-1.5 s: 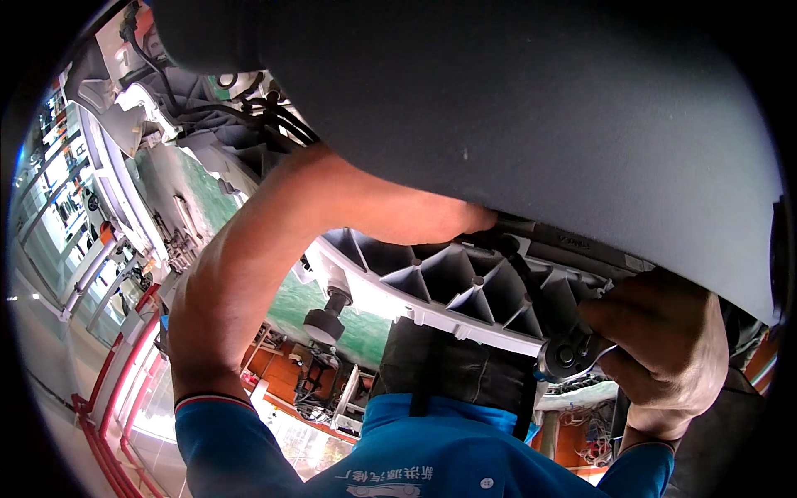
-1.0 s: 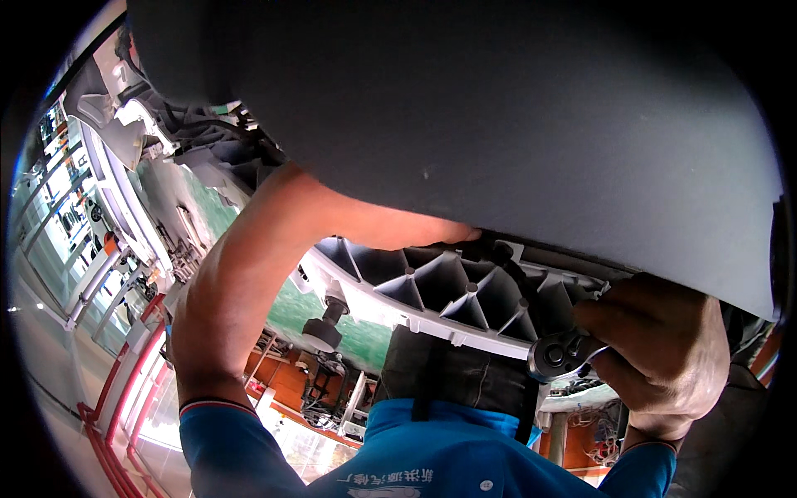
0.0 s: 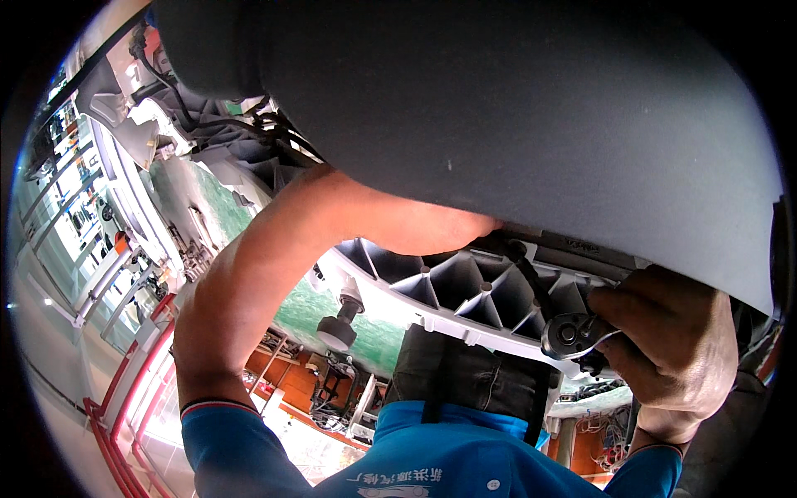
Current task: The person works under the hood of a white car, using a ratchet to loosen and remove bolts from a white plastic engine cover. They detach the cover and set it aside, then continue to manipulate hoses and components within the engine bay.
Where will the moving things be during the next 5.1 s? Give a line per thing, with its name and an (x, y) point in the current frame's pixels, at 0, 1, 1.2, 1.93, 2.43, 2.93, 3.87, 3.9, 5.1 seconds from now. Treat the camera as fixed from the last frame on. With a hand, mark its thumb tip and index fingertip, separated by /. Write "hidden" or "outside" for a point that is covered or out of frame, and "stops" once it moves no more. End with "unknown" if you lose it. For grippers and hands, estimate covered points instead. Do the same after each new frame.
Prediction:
chrome ratchet wrench with socket: (583, 334) (593, 399) (590, 388) (574, 387) (563, 393) (563, 388) (555, 398) (556, 399) (563, 382)
left hand: (484, 220)/(486, 196) (490, 285)/(482, 262) (485, 285)/(488, 255) (482, 274)/(489, 248) (474, 262)/(490, 244) (460, 270)/(485, 256) (443, 285)/(476, 265) (440, 288)/(474, 266) (454, 273)/(466, 246)
right hand: (606, 328)/(606, 303) (599, 382)/(602, 354) (596, 381)/(602, 346) (592, 375)/(595, 344) (583, 377)/(590, 349) (584, 367)/(590, 341) (583, 376)/(589, 356) (583, 376)/(589, 358) (591, 363)/(594, 351)

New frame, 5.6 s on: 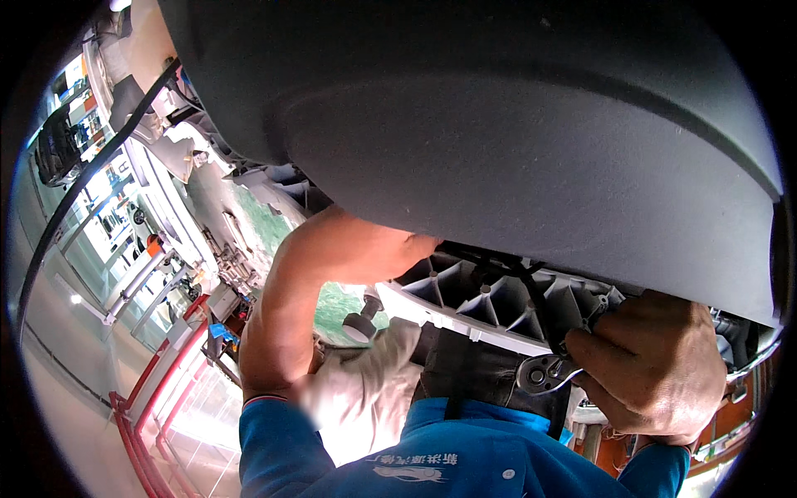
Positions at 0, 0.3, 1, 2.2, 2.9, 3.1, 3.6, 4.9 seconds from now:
chrome ratchet wrench with socket: (555, 371) (557, 368) (564, 355) (717, 422) (708, 414) stops
left hand: (424, 225)/(421, 222) (382, 201)/(375, 204) (347, 220)/(341, 191) (639, 269)/(641, 247) (702, 289)/(705, 250) (720, 271)/(721, 240) (713, 262)/(710, 228) (699, 298)/(706, 244)
right hand: (579, 357)/(583, 344) (577, 358)/(586, 343) (585, 361)/(592, 337) (698, 419)/(701, 403) (696, 406)/(701, 391) stops

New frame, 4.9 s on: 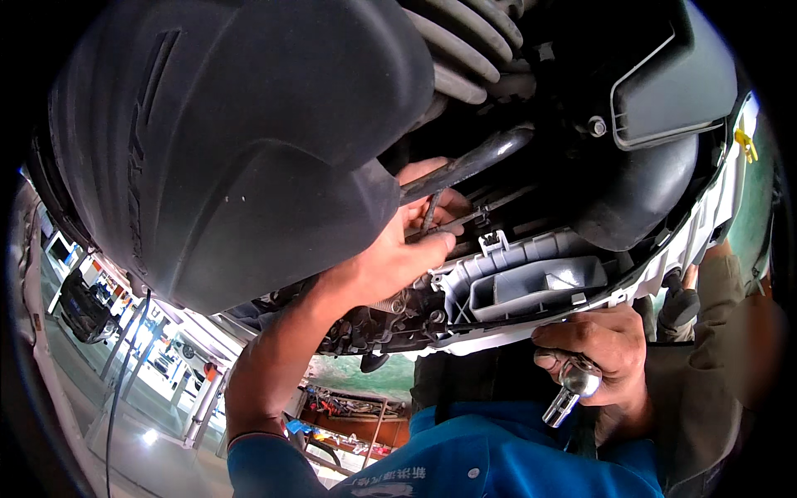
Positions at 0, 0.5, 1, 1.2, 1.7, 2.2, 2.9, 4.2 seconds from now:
chrome ratchet wrench with socket: (577, 375) (581, 378) (569, 387) (567, 389) (566, 392) (566, 393) (570, 394) (581, 399)
left hand: (458, 245)/(457, 181) (461, 237)/(467, 201) (469, 239)/(467, 168) (473, 255)/(466, 166) (475, 246)/(466, 165) (463, 234)/(460, 166) (458, 228)/(442, 157) (462, 239)/(477, 210)

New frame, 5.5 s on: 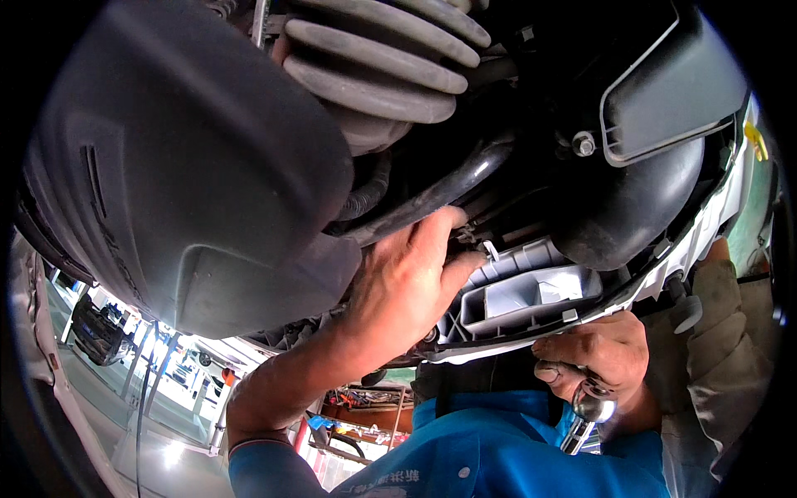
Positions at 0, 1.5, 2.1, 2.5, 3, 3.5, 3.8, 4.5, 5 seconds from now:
chrome ratchet wrench with socket: (593, 400) (603, 385) (602, 388) (606, 391) (616, 387) (633, 379) (635, 375) (642, 373) (639, 389)
left hand: (467, 258)/(458, 229) (420, 255)/(424, 230) (423, 251)/(411, 198) (378, 251)/(382, 220) (400, 341)/(412, 321) (401, 356)/(398, 337) (366, 346)/(358, 324) (474, 251)/(451, 174) (319, 357)/(311, 332)
right hand: (540, 372)/(542, 351) (543, 359)/(546, 345) (542, 367)/(547, 347) (544, 370)/(548, 349) (545, 370)/(557, 350) (562, 377)/(572, 349) (562, 373)/(572, 336) (580, 353)/(581, 322) (591, 359)/(611, 319)

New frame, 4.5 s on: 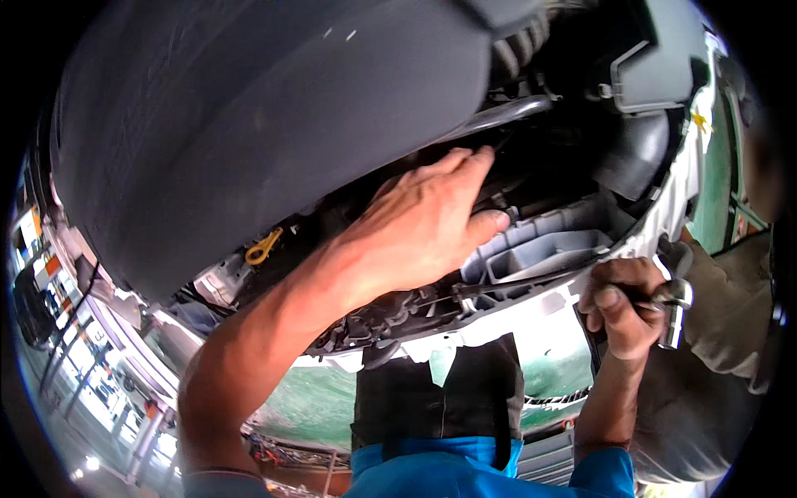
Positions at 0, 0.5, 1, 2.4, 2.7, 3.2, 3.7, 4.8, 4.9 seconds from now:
chrome ratchet wrench with socket: (665, 296) (666, 316) (692, 320) hidden hidden (699, 247) (687, 250) (679, 254) (678, 249)
left hand: (497, 219)/(475, 159) (292, 348)/(286, 318) (296, 337)/(298, 317) (327, 360)/(323, 338) (326, 361)/(319, 339) (315, 339)/(309, 319) (324, 329)/(309, 312) (311, 337)/(301, 318) (311, 337)/(301, 318)
right hand: (607, 298)/(599, 274) (615, 306)/(617, 282) (643, 297)/(644, 269) (688, 259)/(693, 229) (686, 264)/(688, 233) (667, 225)/(659, 207) (655, 235)/(655, 212) (639, 235)/(637, 210) (640, 233)/(637, 209)

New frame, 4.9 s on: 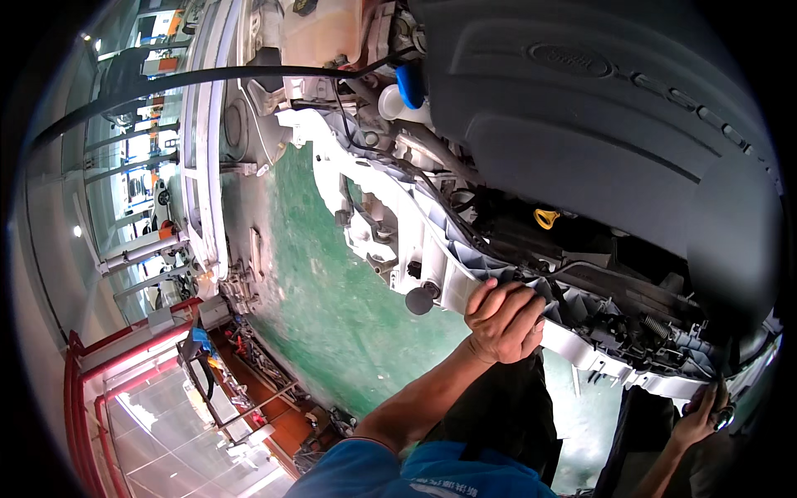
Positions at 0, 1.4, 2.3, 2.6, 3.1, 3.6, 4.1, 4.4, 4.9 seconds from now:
chrome ratchet wrench with socket: (721, 413) (729, 382) (741, 390) (741, 404) (740, 412) (739, 407) (735, 376) (635, 419) (550, 359)
left hand: (540, 318)/(539, 295) (551, 306)/(549, 289) (570, 339)/(575, 307) (565, 360)/(580, 318) (564, 367)/(580, 325) (562, 359)/(576, 322) (551, 316)/(550, 298) (544, 308)/(542, 287) (513, 283)/(507, 254)
right hand: (712, 389)/(719, 374) (724, 362)/(724, 351) (740, 374)/(744, 365) (734, 393)/(745, 378) (733, 402)/(743, 389) (736, 395)/(745, 383) (724, 385)/(724, 376) (625, 424)/(623, 420) (550, 359)/(547, 359)

